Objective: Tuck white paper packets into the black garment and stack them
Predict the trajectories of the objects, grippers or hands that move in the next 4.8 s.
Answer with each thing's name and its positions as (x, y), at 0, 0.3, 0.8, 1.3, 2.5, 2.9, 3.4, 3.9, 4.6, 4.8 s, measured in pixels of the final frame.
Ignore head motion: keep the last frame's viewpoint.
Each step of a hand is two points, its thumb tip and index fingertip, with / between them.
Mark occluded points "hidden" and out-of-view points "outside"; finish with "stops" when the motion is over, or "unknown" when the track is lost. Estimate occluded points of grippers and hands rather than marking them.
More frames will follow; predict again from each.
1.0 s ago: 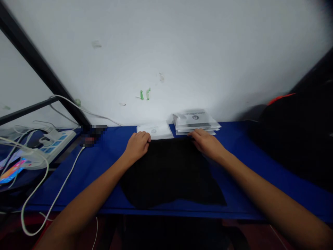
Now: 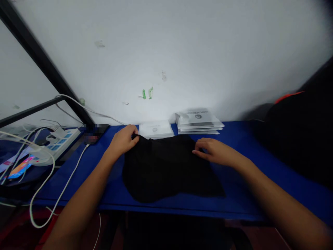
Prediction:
left hand: (137, 137)/(137, 135) (144, 147)/(145, 138) (140, 156)/(141, 147) (142, 156)/(140, 150) (154, 151)/(161, 143) (153, 149)/(145, 145) (143, 136)/(139, 133) (161, 158)/(165, 144) (158, 149)/(158, 145) (160, 155)/(161, 141)
right hand: (193, 152)/(198, 155) (194, 151)/(198, 154) (193, 152)/(196, 155) (193, 152)/(196, 155) (190, 158)/(187, 155) (190, 158)/(187, 155) (189, 159)/(183, 152) (188, 161)/(185, 155) stops

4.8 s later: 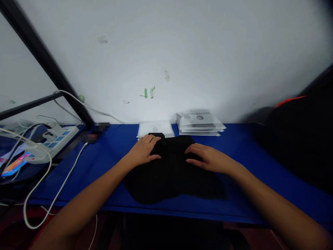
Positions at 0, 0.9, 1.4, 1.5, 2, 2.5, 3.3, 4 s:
black fabric garment: (172, 149) (175, 164) (176, 165) (176, 164) (176, 166) (176, 164) (175, 160) (174, 159)
white printed packet: (156, 128) (156, 128) (156, 128) (156, 128) (158, 131) (158, 130) (171, 139) (162, 142)
left hand: (160, 155)/(162, 141) (171, 168)/(176, 161) (143, 138)/(143, 138) (144, 138)/(144, 139) (143, 140)/(143, 141) (140, 135)/(142, 136) (157, 155)/(174, 147) (159, 159)/(172, 156)
right hand: (188, 160)/(184, 156) (187, 167)/(173, 160) (193, 168)/(178, 160) (194, 168)/(178, 160) (192, 173)/(176, 158) (195, 169)/(178, 162) (186, 172)/(183, 165) (188, 158)/(171, 150)

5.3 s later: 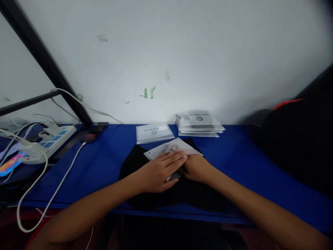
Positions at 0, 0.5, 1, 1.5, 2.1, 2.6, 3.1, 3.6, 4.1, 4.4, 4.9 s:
black fabric garment: (173, 192) (173, 192) (173, 192) (173, 192) (173, 192) (173, 192) (173, 192) (177, 177) (180, 180) (175, 180) (176, 167)
white printed packet: (172, 153) (172, 152) (178, 151) (176, 144) (177, 151) (198, 112) (202, 112) stops
left hand: (173, 177)/(189, 157) (164, 168)/(185, 158) (172, 164)/(175, 169) (159, 152)/(164, 154) (165, 156)/(164, 142) (168, 173)/(169, 158) (163, 160)/(165, 155) (165, 155)/(162, 152) (156, 184)/(156, 174) (138, 204)/(146, 196) (147, 148)/(148, 143)
right hand: (176, 164)/(173, 159) (175, 162)/(174, 158) (177, 170)/(173, 169) (195, 142)/(193, 142) (196, 154)/(188, 149) (211, 121)/(204, 112) (200, 140)/(194, 130) (205, 198)/(195, 177) (220, 224)/(207, 200) (222, 204)/(215, 198) (207, 154)/(204, 148)

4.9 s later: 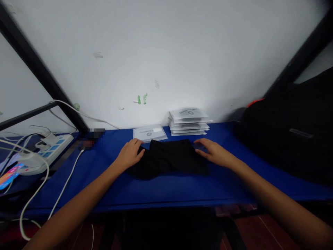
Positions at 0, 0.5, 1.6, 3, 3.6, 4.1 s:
black fabric garment: (168, 159) (169, 162) (162, 164) (164, 147) (163, 145) (154, 143)
left hand: (143, 149)/(145, 145) (151, 146)/(152, 144) (132, 162)/(134, 165) (154, 146)/(155, 142) (148, 148)/(141, 143) (140, 140)/(141, 136)
right hand: (196, 149)/(194, 145) (190, 143)/(189, 143) (192, 164)/(191, 164) (172, 154)/(168, 149) (175, 158)/(170, 150) (176, 153)/(171, 147)

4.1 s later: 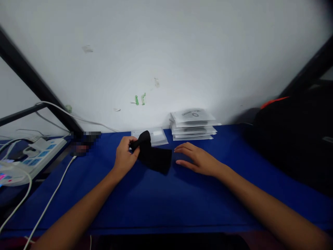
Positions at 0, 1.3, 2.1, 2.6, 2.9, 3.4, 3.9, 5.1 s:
black fabric garment: (152, 154) (171, 172) (171, 179) (168, 174) (171, 171) (175, 166) hidden hidden
white printed packet: (153, 138) (153, 138) (161, 151) (161, 151) (167, 165) (171, 159) (173, 160) (176, 148)
left hand: (137, 147)/(138, 142) (145, 150)/(146, 149) (154, 169)/(163, 159) (152, 172)/(167, 155) (166, 195)/(185, 169) (158, 170)/(166, 168) (161, 177)/(170, 177) unknown
right hand: (178, 163)/(173, 155) (182, 173)/(170, 171) (180, 178)/(163, 173) (177, 176)/(161, 161) unknown

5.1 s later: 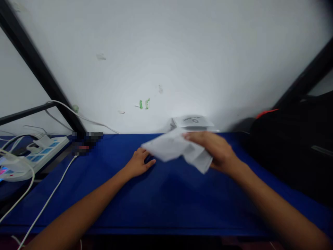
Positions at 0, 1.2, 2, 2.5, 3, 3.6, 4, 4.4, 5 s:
white printed packet: (178, 148) (194, 119) stops
right hand: (195, 150)/(184, 138) (164, 173)/(159, 159) (164, 173)/(159, 158) unknown

